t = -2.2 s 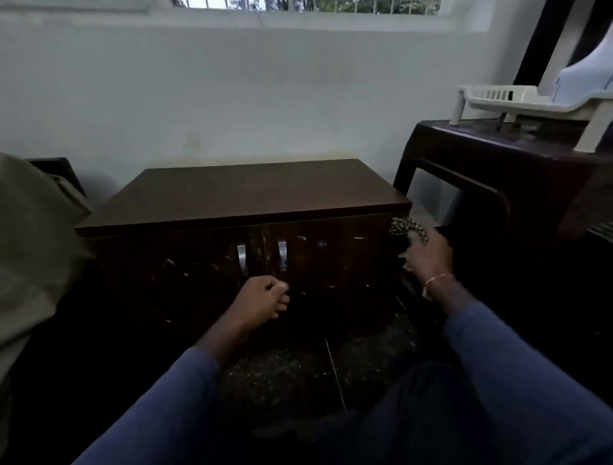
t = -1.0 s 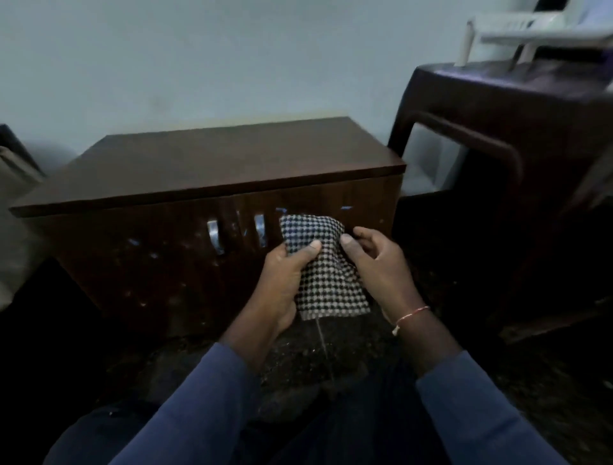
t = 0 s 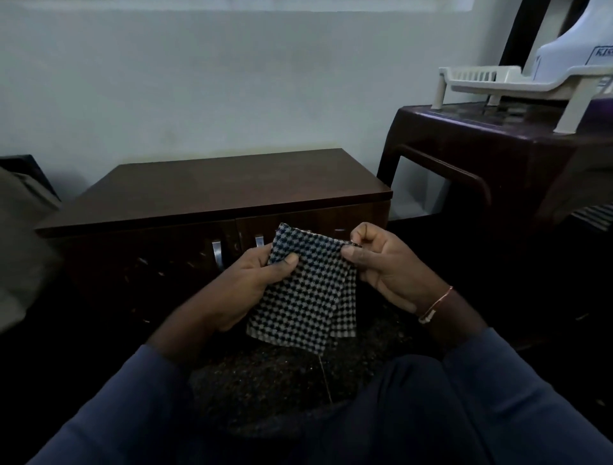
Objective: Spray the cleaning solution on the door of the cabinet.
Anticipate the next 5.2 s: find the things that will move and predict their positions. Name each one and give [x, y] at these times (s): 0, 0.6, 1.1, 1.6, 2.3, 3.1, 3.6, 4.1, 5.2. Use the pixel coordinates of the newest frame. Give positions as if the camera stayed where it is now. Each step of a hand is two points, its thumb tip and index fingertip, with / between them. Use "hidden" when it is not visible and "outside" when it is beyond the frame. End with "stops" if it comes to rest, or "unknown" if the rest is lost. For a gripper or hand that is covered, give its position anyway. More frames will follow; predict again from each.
black-and-white checkered cloth: [306, 290] [415, 222] [540, 43] [487, 46] [274, 340] [233, 326] [229, 314] [227, 322] [263, 333]
white spray bottle with black trigger: [579, 43] [579, 43] [579, 43] outside [299, 281] [281, 344] [283, 345] [287, 346] [317, 332]
left hand: [293, 257]/[309, 256] [405, 201]/[414, 200] [534, 17]/[533, 19] [478, 25]/[483, 29] [255, 312]/[274, 310] [226, 322]/[233, 315] [213, 308]/[219, 302] [211, 317]/[214, 310] [250, 322]/[258, 317]
right hand: [339, 248]/[354, 246] [469, 146]/[479, 150] outside outside [277, 239]/[293, 224] [261, 310]/[260, 298] [264, 311]/[263, 300] [266, 311]/[266, 300] [307, 294]/[309, 278]

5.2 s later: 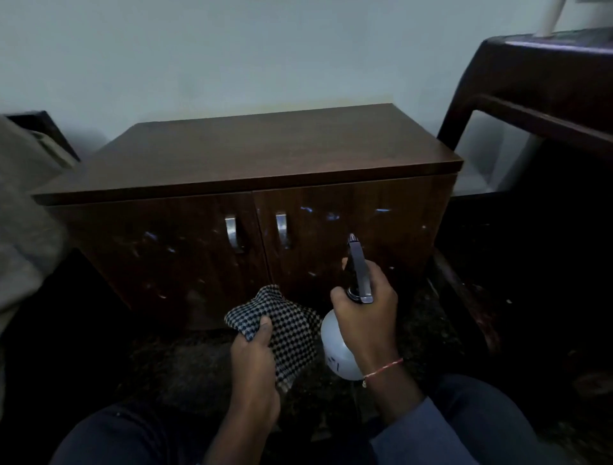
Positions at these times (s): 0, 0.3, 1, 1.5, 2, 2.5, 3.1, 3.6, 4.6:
black-and-white checkered cloth: [281, 330] [293, 327] [284, 346] [250, 365] [184, 369] [115, 383] [147, 365] [266, 403] outside
white spray bottle with black trigger: [345, 328] [350, 341] [338, 374] [318, 412] [275, 401] [191, 388] [176, 358] [261, 354] outside
left hand: [266, 316]/[276, 310] [283, 316]/[292, 310] [275, 338]/[284, 333] [238, 356]/[249, 348] [165, 363]/[173, 354] [102, 382]/[111, 377] [152, 365]/[170, 358] [250, 367]/[271, 357] outside
right hand: [335, 289]/[339, 272] [335, 296]/[336, 284] [354, 318]/[353, 312] [287, 365]/[290, 355] [233, 373]/[232, 371] [154, 356]/[151, 361] [157, 308]/[150, 301] [238, 306]/[261, 280] outside

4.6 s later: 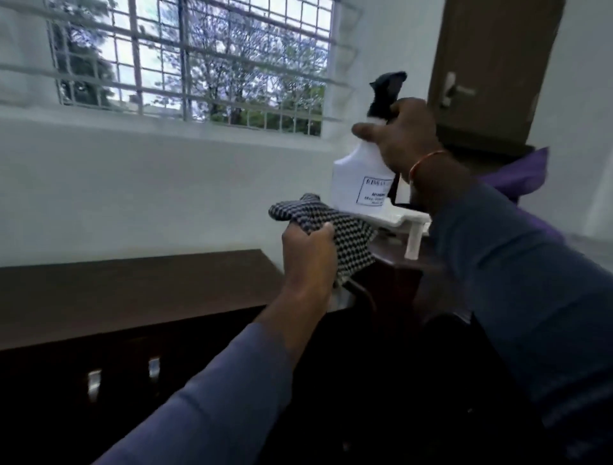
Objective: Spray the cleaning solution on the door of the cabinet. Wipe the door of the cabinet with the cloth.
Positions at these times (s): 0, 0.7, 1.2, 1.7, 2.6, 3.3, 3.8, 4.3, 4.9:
black-and-white checkered cloth: [333, 230] [383, 210] [311, 205] [164, 434] [150, 409] [125, 438] [159, 395] [155, 385] [158, 381]
white spray bottle with black trigger: [369, 163] [429, 189] [426, 191] hidden hidden hidden hidden hidden hidden
left hand: [330, 229]/[332, 217] [386, 220]/[383, 204] [325, 195]/[341, 206] [140, 399]/[130, 394] [116, 370]/[144, 380] [106, 432]/[113, 404] [149, 368]/[153, 369] [147, 366]/[149, 368] [149, 366]/[146, 360]
right hand: [349, 125]/[372, 124] [417, 161]/[437, 164] [329, 202]/[320, 203] [173, 398]/[147, 411] [163, 369]/[154, 372] [152, 438]/[142, 414] [163, 364]/[164, 362] [161, 360]/[165, 365] [160, 358]/[171, 359]

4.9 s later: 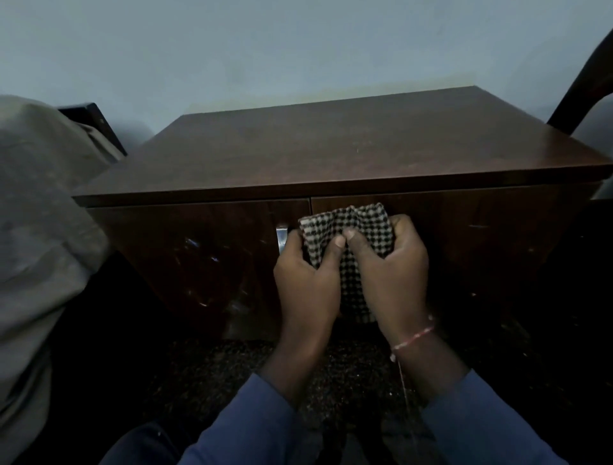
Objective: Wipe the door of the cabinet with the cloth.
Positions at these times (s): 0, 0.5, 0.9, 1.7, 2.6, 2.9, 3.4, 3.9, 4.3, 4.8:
black-and-white checkered cloth: [349, 257] [346, 254] [327, 226] [347, 266] [344, 285] [344, 281] [345, 277] [345, 296] [318, 293] [324, 287]
left hand: [337, 236]/[333, 227] [337, 228]/[338, 228] [322, 236]/[325, 238] [333, 238]/[333, 236] [333, 269]/[329, 258] [330, 272]/[329, 268] [331, 271]/[328, 272] [333, 286]/[327, 288] [307, 292]/[300, 280] [317, 308]/[315, 287]
right hand: [350, 229]/[365, 234] [348, 222]/[355, 233] [332, 223]/[348, 238] [345, 234]/[348, 236] [345, 269]/[357, 278] [347, 270]/[357, 279] [350, 271]/[359, 278] [351, 292]/[371, 288] [340, 304]/[338, 296] [336, 296]/[334, 285]

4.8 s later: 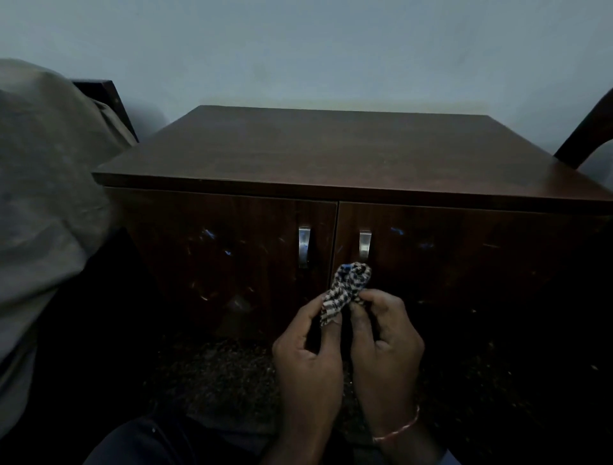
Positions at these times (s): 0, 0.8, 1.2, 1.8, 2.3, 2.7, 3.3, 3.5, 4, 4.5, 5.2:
black-and-white checkered cloth: [345, 290] [336, 256] [337, 293] [344, 323] [341, 314] [365, 313] [381, 269] [371, 225] [458, 250] [493, 245] [527, 250]
left hand: [335, 311]/[337, 289] [331, 279]/[329, 250] [330, 312]/[334, 287] [337, 336]/[339, 319] [329, 334]/[334, 310] [355, 330]/[368, 326] [367, 295]/[372, 275] [363, 249]/[385, 237] [366, 222]/[372, 224] [382, 149]/[380, 159] [387, 175]/[386, 161]
right hand: [355, 300]/[358, 289] [325, 289]/[327, 252] [323, 325]/[321, 304] [340, 345]/[334, 347] [353, 341]/[349, 309] [368, 333]/[354, 327] [397, 294]/[400, 267] [355, 278]/[377, 225] [457, 260]/[464, 240] [489, 248]/[503, 224] [520, 240]/[528, 238]

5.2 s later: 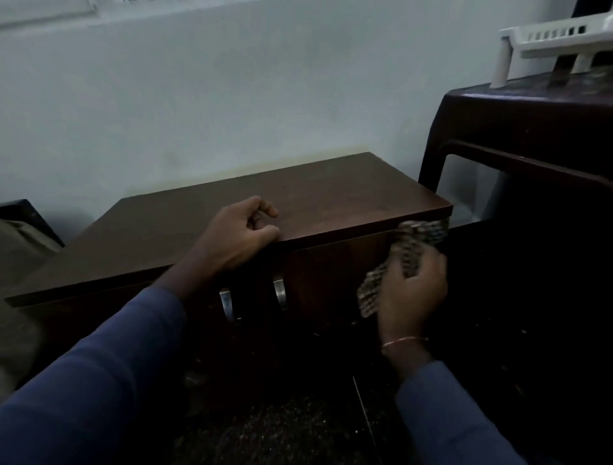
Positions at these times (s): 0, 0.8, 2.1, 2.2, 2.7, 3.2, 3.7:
black-and-white checkered cloth: [406, 257] [329, 261] [382, 263] [339, 288] [420, 284] [313, 303] [358, 285]
left hand: [279, 229]/[277, 217] [291, 238]/[278, 221] [326, 245]/[289, 227] stops
right hand: [398, 251]/[404, 248] [337, 276]/[328, 252] [381, 264]/[389, 254] [337, 302]/[340, 279] [412, 290]/[427, 274] [313, 319]/[310, 288] [351, 292]/[358, 268]

